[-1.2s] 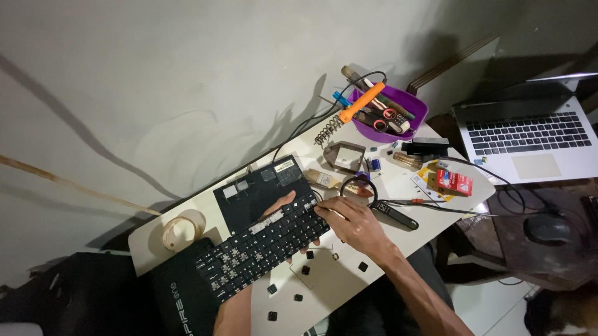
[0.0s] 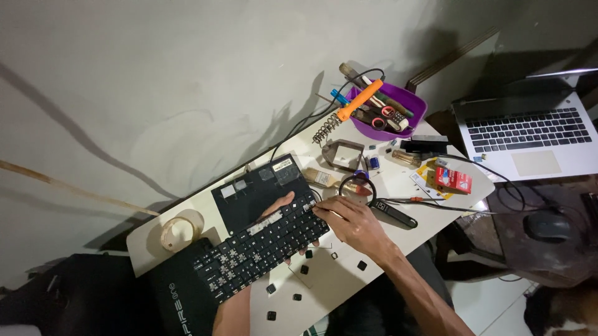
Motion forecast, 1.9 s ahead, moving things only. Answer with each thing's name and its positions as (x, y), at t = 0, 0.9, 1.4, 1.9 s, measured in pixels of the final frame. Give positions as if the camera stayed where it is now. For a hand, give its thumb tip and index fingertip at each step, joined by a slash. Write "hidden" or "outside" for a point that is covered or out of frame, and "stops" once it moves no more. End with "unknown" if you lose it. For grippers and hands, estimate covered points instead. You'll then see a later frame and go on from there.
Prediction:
left hand: (293, 195)/(320, 227) (297, 194)/(318, 233) (295, 194)/(319, 242) (300, 197)/(322, 245)

